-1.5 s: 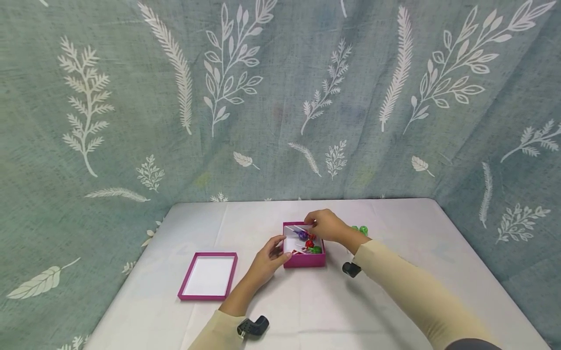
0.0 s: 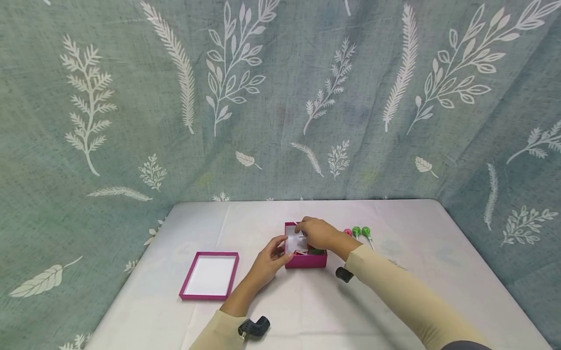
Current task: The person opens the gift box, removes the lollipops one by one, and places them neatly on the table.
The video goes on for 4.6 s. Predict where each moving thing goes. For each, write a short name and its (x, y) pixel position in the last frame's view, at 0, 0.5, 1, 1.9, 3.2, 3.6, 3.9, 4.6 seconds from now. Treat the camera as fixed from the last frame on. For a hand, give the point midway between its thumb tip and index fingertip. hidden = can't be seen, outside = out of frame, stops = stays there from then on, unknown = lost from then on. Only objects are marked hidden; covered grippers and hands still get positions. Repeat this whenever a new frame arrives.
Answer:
purple lollipop: (305, 234) (312, 227) (320, 219) (331, 213) (371, 214) (376, 220) (377, 224) (377, 228)
right hand: (290, 235) (295, 217) (307, 217) (317, 211) (353, 215) (361, 219) (363, 223) (364, 228)

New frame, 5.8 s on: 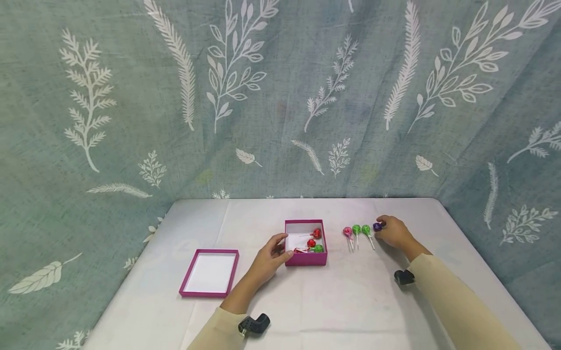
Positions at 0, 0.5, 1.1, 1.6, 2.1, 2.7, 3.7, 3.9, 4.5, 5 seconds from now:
right hand: (366, 227) (364, 227) (349, 225) (332, 224) (314, 224) (296, 226) (285, 235) (283, 238) stops

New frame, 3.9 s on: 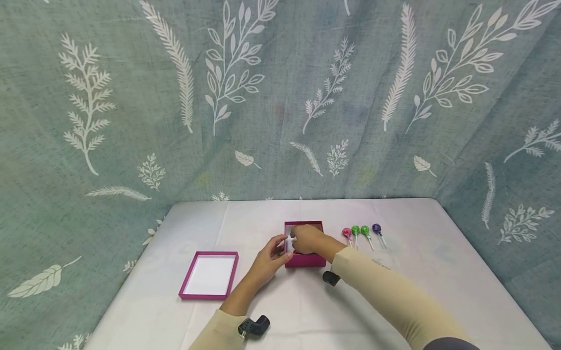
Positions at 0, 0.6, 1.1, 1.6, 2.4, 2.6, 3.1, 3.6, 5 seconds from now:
red lollipop: hidden hidden hidden (302, 235) (310, 228) (312, 228) (314, 223) (318, 216) (363, 212)
right hand: (282, 239) (282, 241) (284, 242) (288, 235) (295, 228) (297, 228) (299, 224) (302, 215) (348, 211)

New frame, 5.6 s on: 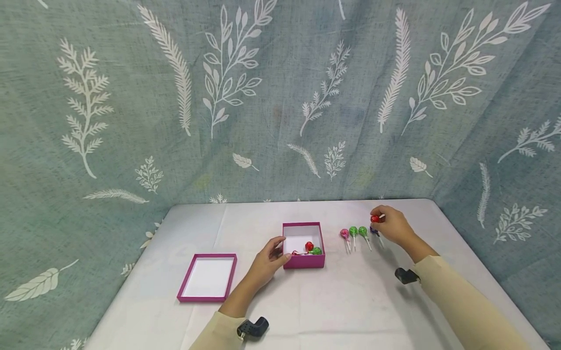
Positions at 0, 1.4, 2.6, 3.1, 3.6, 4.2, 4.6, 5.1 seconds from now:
red lollipop: (375, 220) (388, 229) stops
right hand: (360, 218) (374, 228) (374, 228) (372, 225) (352, 225) (314, 223) (289, 236) (282, 251)

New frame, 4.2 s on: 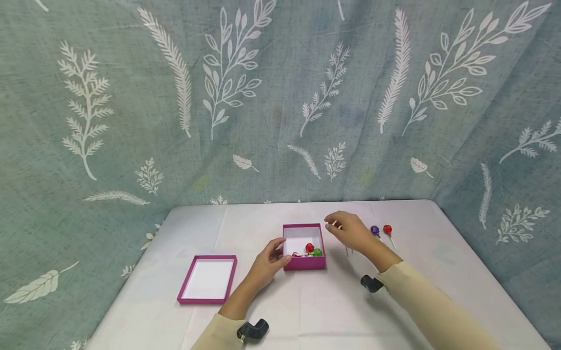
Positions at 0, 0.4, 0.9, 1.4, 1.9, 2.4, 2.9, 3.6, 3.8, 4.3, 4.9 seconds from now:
purple lollipop: hidden hidden hidden hidden (290, 252) (291, 252) (291, 250) (292, 242) (293, 238) (298, 226) (309, 216)
right hand: (314, 224) (289, 238) (282, 252) (278, 249) (277, 243) (279, 252) (278, 252) (277, 246) (278, 241) (280, 226) (292, 214)

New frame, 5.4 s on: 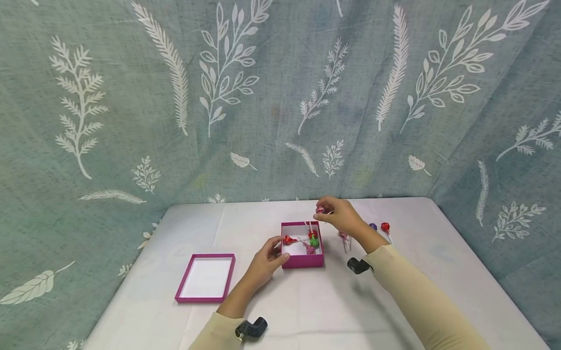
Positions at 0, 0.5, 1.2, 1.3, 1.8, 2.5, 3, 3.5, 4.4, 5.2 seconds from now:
purple lollipop: (321, 211) (330, 214) (343, 227) (344, 229) (349, 243) (353, 256) (353, 260) (354, 263) stops
right hand: (304, 211) (314, 212) (326, 225) (327, 227) (332, 239) (338, 252) (339, 258) (340, 261) (340, 259) (321, 244)

